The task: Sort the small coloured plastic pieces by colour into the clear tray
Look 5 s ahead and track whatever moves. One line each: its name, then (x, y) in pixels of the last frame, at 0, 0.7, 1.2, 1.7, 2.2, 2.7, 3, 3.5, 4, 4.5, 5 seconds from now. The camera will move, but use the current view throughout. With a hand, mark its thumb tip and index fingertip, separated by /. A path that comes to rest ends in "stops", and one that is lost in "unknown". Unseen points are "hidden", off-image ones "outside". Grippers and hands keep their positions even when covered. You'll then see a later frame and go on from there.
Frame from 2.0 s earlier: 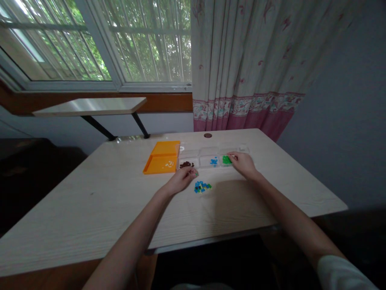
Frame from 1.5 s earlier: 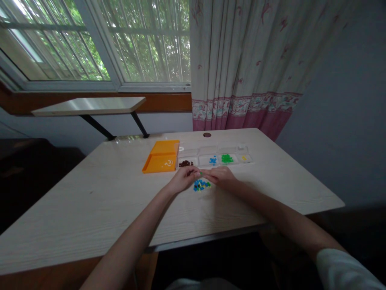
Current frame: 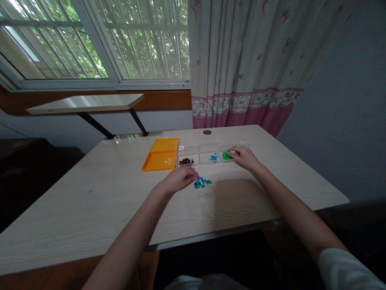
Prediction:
small blue plastic piece: hidden hidden (203, 173) (217, 156) (218, 151) hidden hidden hidden hidden hidden hidden
small green plastic piece: hidden hidden hidden hidden hidden (200, 170) (203, 172) (212, 162) (218, 157) (221, 150) hidden
left hand: (195, 179)/(199, 180) (192, 175)/(194, 175) (202, 175)/(202, 174) (196, 176)/(198, 177) (197, 178)/(198, 180) (198, 170)/(199, 172) (201, 173)/(201, 175) (199, 173)/(203, 172) (196, 177)/(200, 178) stops
right hand: (229, 154)/(227, 152) (211, 170)/(207, 169) (204, 176)/(203, 174) (218, 157)/(215, 156) (220, 154)/(217, 152) (211, 166)/(208, 164) (205, 174)/(203, 172) (213, 163)/(211, 163) (219, 157)/(218, 156) (222, 151)/(221, 150) (210, 171)/(208, 170)

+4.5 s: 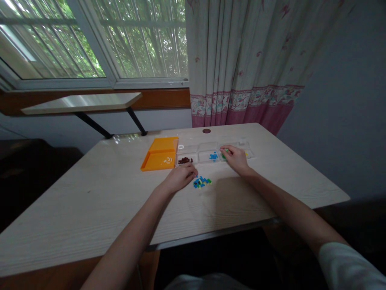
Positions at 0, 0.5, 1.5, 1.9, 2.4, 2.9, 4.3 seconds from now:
small blue plastic piece: hidden hidden (203, 172) (215, 157) (216, 154) stops
left hand: (195, 175)/(197, 176) (197, 176)/(198, 178) (202, 173)/(202, 174) (197, 176)/(203, 177) (195, 175)/(199, 173) (196, 174)/(198, 176) (205, 180)/(206, 176)
right hand: (222, 150)/(221, 149) (209, 170)/(207, 169) (205, 173)/(205, 172) (216, 158)/(216, 156) (217, 156)/(217, 155) (215, 156)/(216, 156) (218, 155)/(216, 153)

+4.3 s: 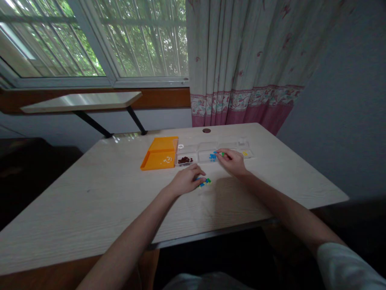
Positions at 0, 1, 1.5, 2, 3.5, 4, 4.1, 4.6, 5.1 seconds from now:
small blue plastic piece: hidden hidden (201, 171) (202, 169) (218, 150) hidden hidden hidden hidden
small blue plastic piece: hidden hidden hidden hidden hidden (205, 171) (204, 170) (203, 170) (216, 155)
left hand: (205, 180)/(206, 176) (205, 175)/(206, 175) (202, 170)/(202, 171) (200, 170)/(201, 169) (206, 186)/(209, 187) (204, 170)/(202, 172) (204, 170)/(202, 170) (205, 172)/(202, 174) (197, 177)/(199, 177)
right hand: (218, 155)/(216, 153) (218, 153)/(217, 151) (209, 165)/(208, 162) (205, 172)/(204, 171) (220, 153)/(219, 149) (218, 152)/(217, 147) (215, 156)/(214, 152) (206, 171)/(203, 169) (217, 157)/(216, 154)

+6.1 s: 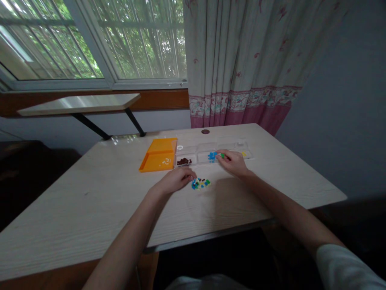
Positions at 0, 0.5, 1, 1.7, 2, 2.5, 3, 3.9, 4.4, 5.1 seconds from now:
small blue plastic piece: hidden hidden hidden (200, 174) (207, 164) (212, 158) (214, 152) hidden hidden hidden
small blue plastic piece: hidden hidden hidden hidden hidden hidden hidden (201, 171) (213, 156) hidden
left hand: (193, 178)/(196, 180) (190, 177)/(192, 180) (189, 179)/(190, 179) (200, 176)/(199, 176) (194, 174)/(200, 175) (191, 177)/(198, 176) (192, 175)/(195, 174) (198, 175)/(200, 175) (197, 180)/(199, 182) (199, 169)/(198, 169)
right hand: (217, 156)/(216, 153) (217, 153)/(217, 149) (213, 161)/(212, 160) (202, 177)/(201, 176) (208, 165)/(207, 164) (213, 160)/(212, 158) (216, 155)/(214, 152) (205, 171)/(203, 170) (215, 157)/(214, 156) (207, 168)/(204, 165)

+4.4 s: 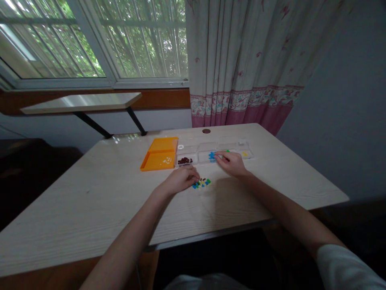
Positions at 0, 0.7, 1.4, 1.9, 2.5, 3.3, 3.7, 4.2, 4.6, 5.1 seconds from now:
small white plastic piece: hidden (200, 168) (202, 169) (198, 164) (176, 152) hidden hidden hidden hidden hidden
small white plastic piece: hidden hidden hidden hidden hidden (204, 166) (203, 167) (189, 158) (183, 154) hidden
left hand: (198, 179)/(200, 181) (201, 169)/(199, 168) (202, 170)/(201, 169) (196, 165)/(196, 165) (177, 154)/(176, 155) (202, 172)/(202, 168) (201, 171)/(202, 168) (189, 160)/(189, 159) (183, 157)/(182, 156) (164, 157)/(162, 155)
right hand: (216, 157)/(215, 155) (208, 167)/(205, 164) (204, 172)/(202, 169) (203, 181)/(201, 179) (202, 181)/(202, 180) (204, 166)/(205, 168) (203, 166)/(203, 168) (209, 177)/(207, 176) (213, 174)/(208, 174) (215, 178)/(209, 177)

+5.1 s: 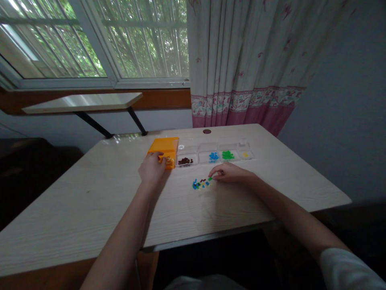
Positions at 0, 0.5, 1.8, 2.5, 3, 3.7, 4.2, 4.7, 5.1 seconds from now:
small green plastic piece: (210, 179) (210, 179) (209, 162) (219, 153) (225, 150) hidden hidden hidden hidden
small brown plastic piece: hidden hidden hidden hidden hidden (202, 168) (204, 166) (196, 161) (196, 160)
left hand: (164, 157)/(163, 155) (199, 175)/(202, 175) (202, 178)/(202, 177) (202, 181)/(203, 183) (201, 178)/(202, 181) (205, 169)/(200, 169) (202, 168)/(202, 167) (196, 164)/(196, 163) (194, 162)/(194, 161)
right hand: (216, 178)/(210, 178) (214, 183)/(210, 179) (210, 166)/(209, 162) (220, 155)/(219, 152) (227, 152)/(225, 148) (203, 173)/(202, 171) (206, 169)/(206, 168) (202, 176)/(198, 172) (200, 183)/(195, 181)

